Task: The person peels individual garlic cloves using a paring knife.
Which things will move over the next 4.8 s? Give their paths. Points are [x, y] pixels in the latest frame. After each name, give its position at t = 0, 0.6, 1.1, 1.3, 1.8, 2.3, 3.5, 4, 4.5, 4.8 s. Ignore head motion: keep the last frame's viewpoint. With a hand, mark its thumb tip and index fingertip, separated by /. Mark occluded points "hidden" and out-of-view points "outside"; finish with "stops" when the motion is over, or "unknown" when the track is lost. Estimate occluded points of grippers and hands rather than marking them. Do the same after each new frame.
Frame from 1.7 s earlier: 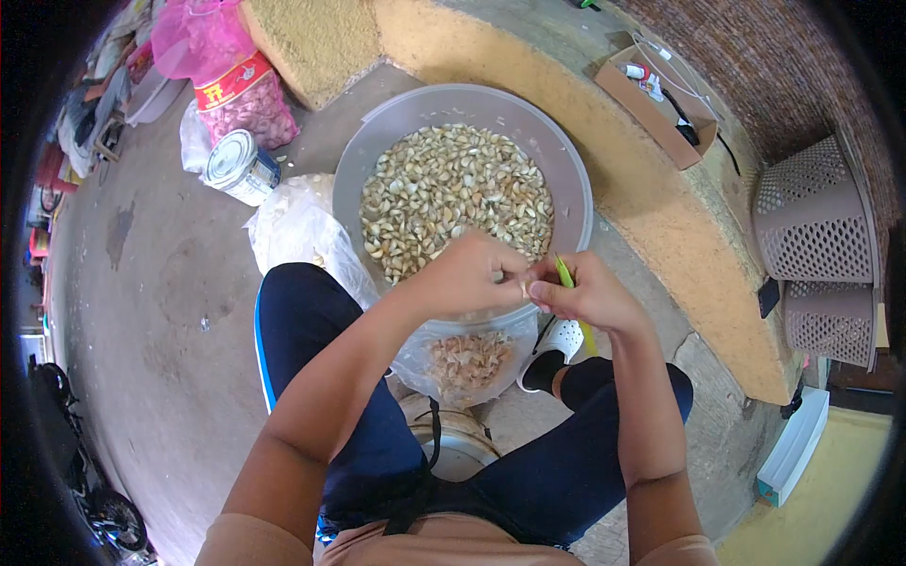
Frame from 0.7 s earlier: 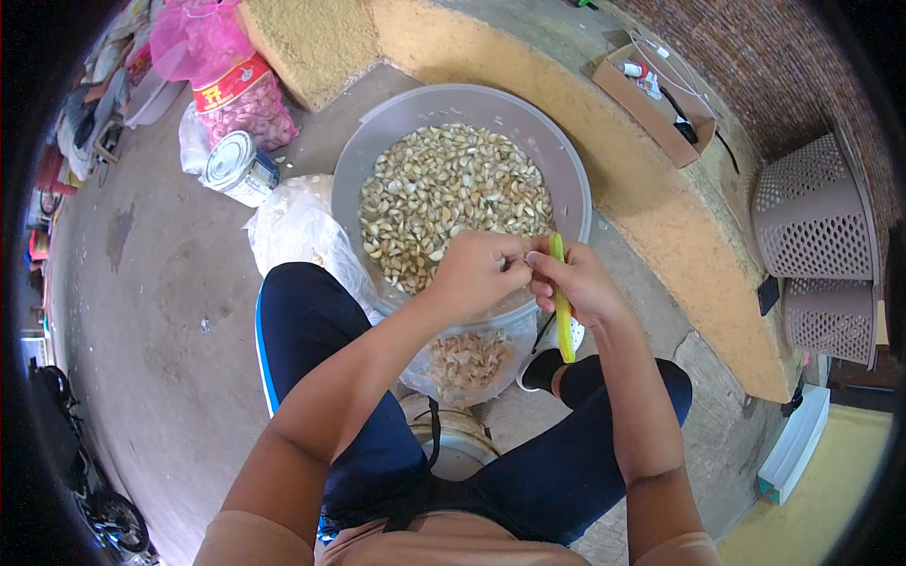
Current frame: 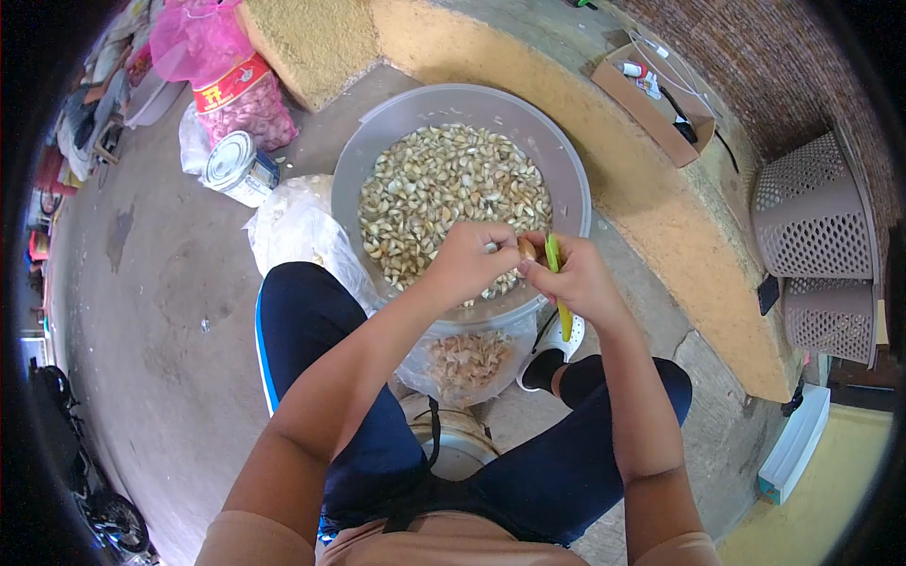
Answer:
yellow-green paring knife: [559, 286] [563, 287] [563, 277] [564, 280] [578, 288] [581, 285] [562, 279] [553, 275] stops
garlic clove: [527, 249] [529, 250] [531, 249] [526, 249] [539, 263] [544, 249] [525, 234] stops
left hand: [508, 256]/[504, 262] [497, 237]/[502, 248] [519, 248]/[503, 245] [517, 252]/[504, 250] [515, 254]/[496, 263] [513, 244]/[513, 243] [521, 240]/[523, 231] [516, 241]/[509, 226] [517, 249]/[507, 235] [518, 250]/[507, 236]
right hand: [519, 263]/[523, 262] [528, 260]/[518, 249] [526, 264]/[534, 241] [527, 259]/[539, 244] [540, 269]/[536, 255] [546, 254]/[540, 246] [537, 238]/[529, 225] stops

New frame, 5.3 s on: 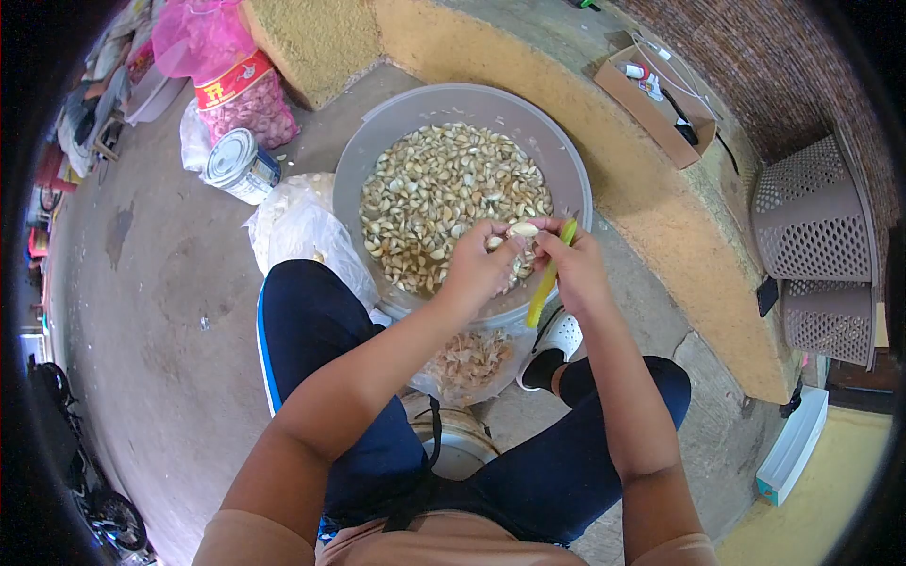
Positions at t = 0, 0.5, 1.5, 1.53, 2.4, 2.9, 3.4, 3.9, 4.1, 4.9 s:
yellow-green paring knife: [552, 272] [565, 273] [573, 272] [573, 272] [566, 249] [584, 269] [584, 271] [585, 274] [580, 279] [495, 325]
garlic clove: [524, 229] [521, 229] [531, 237] [531, 238] [526, 243] [529, 251] [522, 241] [519, 246] [517, 246] [492, 234]
handful of garlic cloves: [494, 242] [494, 239] [500, 241] [500, 242] [502, 244] [504, 249] [499, 245] [492, 245] [491, 244] [458, 269]
left hand: [522, 243]/[514, 238] [520, 239]/[519, 231] [526, 245]/[533, 233] [526, 245]/[534, 234] [533, 253]/[531, 238] [532, 267]/[539, 252] [530, 254]/[534, 250] [522, 257]/[528, 256] [520, 254]/[529, 255] [492, 234]/[503, 248]
right hand: [540, 234]/[533, 227] [543, 231]/[537, 230] [543, 239]/[545, 239] [544, 238]/[546, 239] [544, 244]/[550, 239] [566, 227]/[563, 229] [561, 236]/[561, 234] [566, 230]/[568, 228] [553, 243]/[553, 240] [491, 339]/[494, 324]

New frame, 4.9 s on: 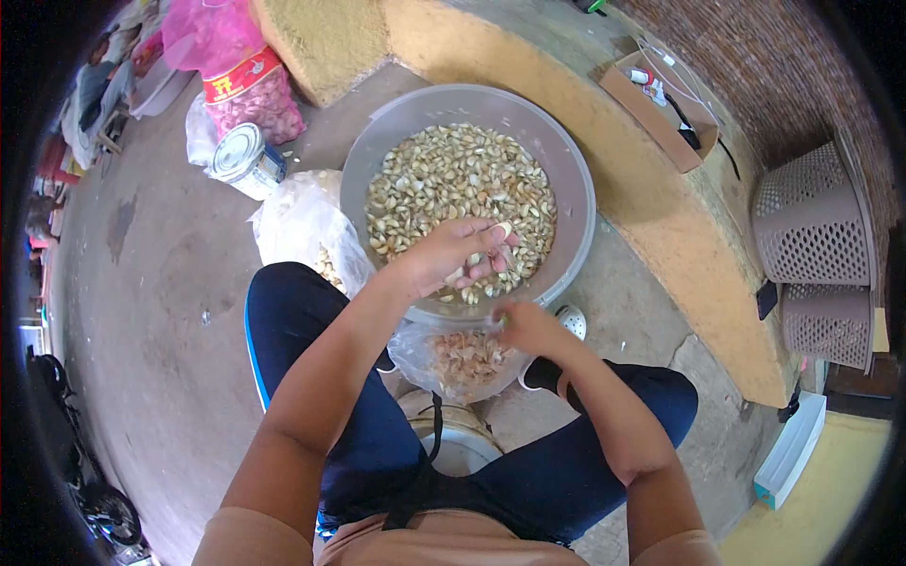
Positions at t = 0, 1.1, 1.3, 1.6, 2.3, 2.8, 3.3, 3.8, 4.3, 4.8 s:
yellow-green paring knife: [501, 321] [535, 299] [533, 297] [536, 288] [516, 303] [500, 354] [497, 356] [513, 286] [547, 275] [549, 258]
garlic clove: [503, 229] [511, 300] [510, 297] [511, 283] [506, 235] [426, 237] hidden hidden hidden hidden
garlic clove: hidden hidden hidden hidden hidden hidden hidden [451, 219] [517, 235] [530, 243]
handful of garlic cloves: [469, 263] [491, 287] [490, 286] [490, 276] hidden hidden hidden [423, 256] [483, 267] [483, 278]
left hand: [503, 229]/[513, 243] [508, 323]/[510, 314] [508, 321]/[509, 315] [513, 305]/[512, 302] [502, 233]/[519, 251] [428, 233]/[416, 259] [333, 241]/[323, 249] [454, 222]/[470, 225] [515, 230]/[534, 233] [526, 234]/[542, 242]
right hand: [498, 334]/[500, 320] [510, 317]/[525, 314] [510, 315]/[516, 311] [514, 295]/[520, 295] [495, 312]/[523, 301] [488, 362]/[509, 359] [490, 369]/[511, 358] [507, 298]/[519, 285] [525, 259]/[531, 259] [525, 260]/[546, 264]

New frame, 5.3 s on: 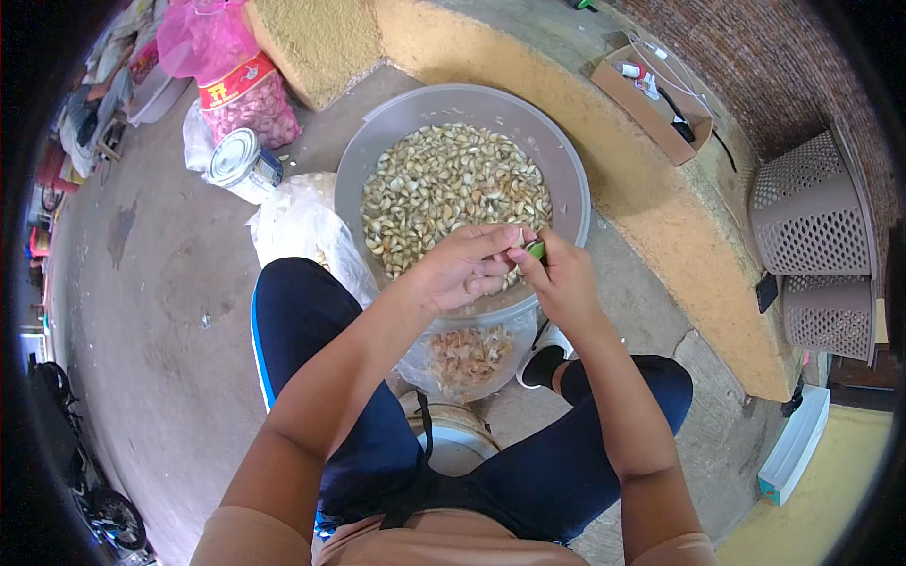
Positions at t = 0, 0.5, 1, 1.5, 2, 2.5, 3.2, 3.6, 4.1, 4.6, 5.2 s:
yellow-green paring knife: [535, 252] [539, 252] [540, 253] [543, 264] [545, 260] [548, 251] [552, 257] [565, 255] [505, 354] [498, 342] [543, 271]
garlic clove: [518, 238] [519, 238] [523, 246] [525, 264] [528, 270] [525, 251] [516, 244] [512, 245] [504, 226] [508, 226] [517, 274]
handful of garlic cloves: [470, 284] hidden hidden hidden [473, 284] hidden hidden hidden [458, 261] [458, 262] hidden
left hand: [511, 227]/[527, 239] [511, 227]/[528, 237] [513, 229]/[530, 237] [523, 248]/[524, 261] [516, 231]/[530, 247] [534, 263]/[520, 245] [520, 248]/[519, 241] [518, 253]/[523, 241] [503, 236]/[515, 226] [500, 232]/[514, 232] [510, 264]/[514, 282]
right hand: [508, 253]/[535, 256] [510, 254]/[540, 256] [514, 257]/[546, 255] [518, 272]/[549, 268] [521, 269]/[549, 264] [532, 253]/[558, 259] [529, 254]/[558, 267] [543, 254]/[566, 275] [503, 370]/[511, 334] [496, 360]/[511, 341] [520, 290]/[532, 268]

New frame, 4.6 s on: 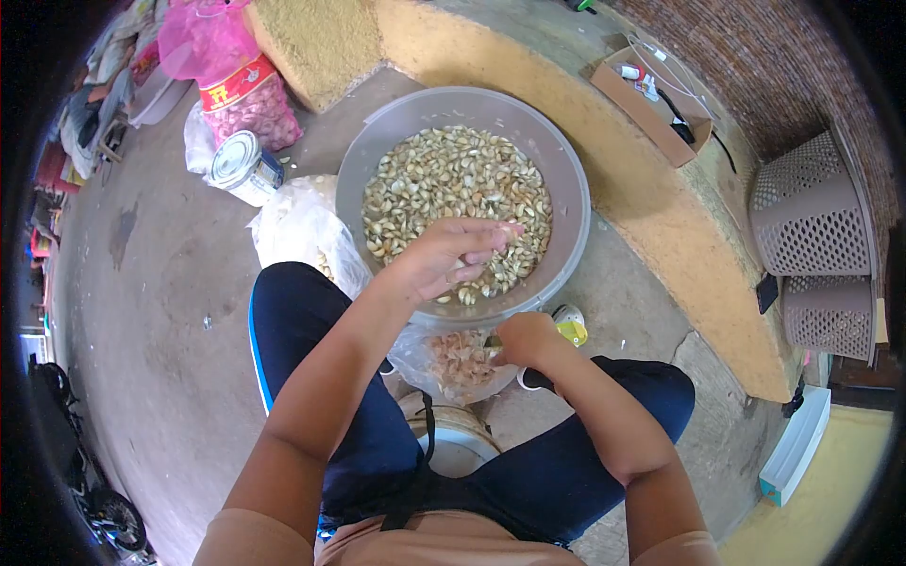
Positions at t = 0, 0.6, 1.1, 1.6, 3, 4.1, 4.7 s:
yellow-green paring knife: [498, 344] [542, 273] [535, 279] [538, 269] [529, 277] [553, 263] [541, 280]
garlic clove: [508, 229] [517, 276] [512, 283] [513, 269] [510, 277] [522, 243] [511, 229]
left hand: [499, 235]/[514, 234] [510, 266]/[514, 284] [507, 279]/[509, 296] [508, 261]/[509, 279] [515, 261]/[508, 282] [519, 241]/[531, 240] [503, 224]/[524, 231]
right hand: [496, 361]/[511, 343] [520, 292]/[532, 271] [510, 296]/[532, 284] [509, 282]/[538, 272] [504, 287]/[537, 276] [534, 264]/[539, 237] [534, 275]/[530, 255]

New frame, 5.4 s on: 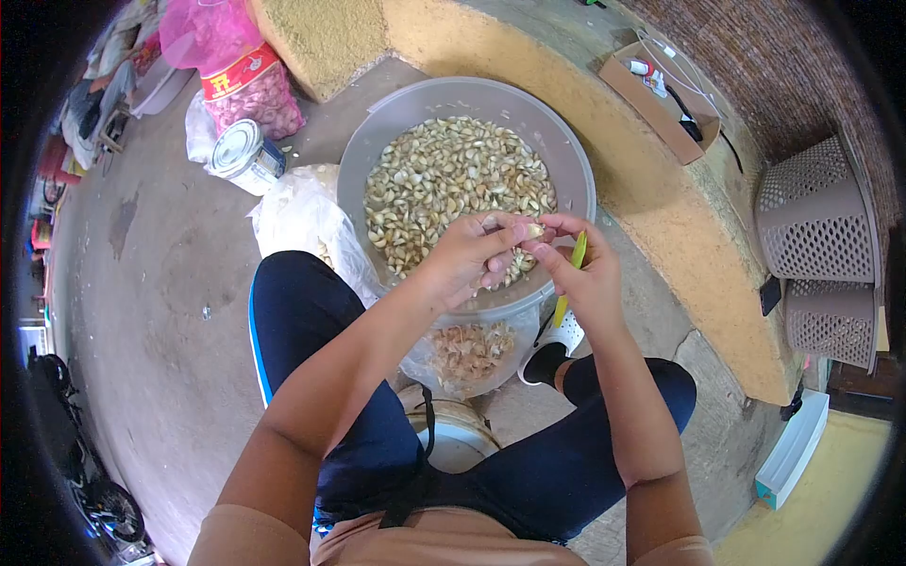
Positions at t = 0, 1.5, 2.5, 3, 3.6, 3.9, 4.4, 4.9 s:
yellow-green paring knife: [571, 275] [577, 277] [565, 268] [564, 258] [560, 272] [561, 299] [499, 320] [472, 340]
garlic clove: [535, 231] [527, 258] [523, 263] [519, 252] [499, 244] [469, 225] hidden hidden
handful of garlic cloves: hidden [496, 247] hidden hidden hidden hidden hidden [377, 252]
left hand: [521, 225]/[536, 231] [530, 262]/[528, 242] [521, 269]/[522, 261] [517, 255]/[514, 245] [495, 239]/[496, 234] [466, 228]/[464, 224] [302, 237]/[291, 230] [408, 225]/[432, 212]
right hand: [537, 248]/[543, 232] [548, 238]/[543, 237] [541, 262]/[539, 254] [537, 249]/[536, 243] [528, 258]/[525, 257] [520, 286]/[520, 288] [493, 336]/[501, 323] [476, 347]/[479, 337]

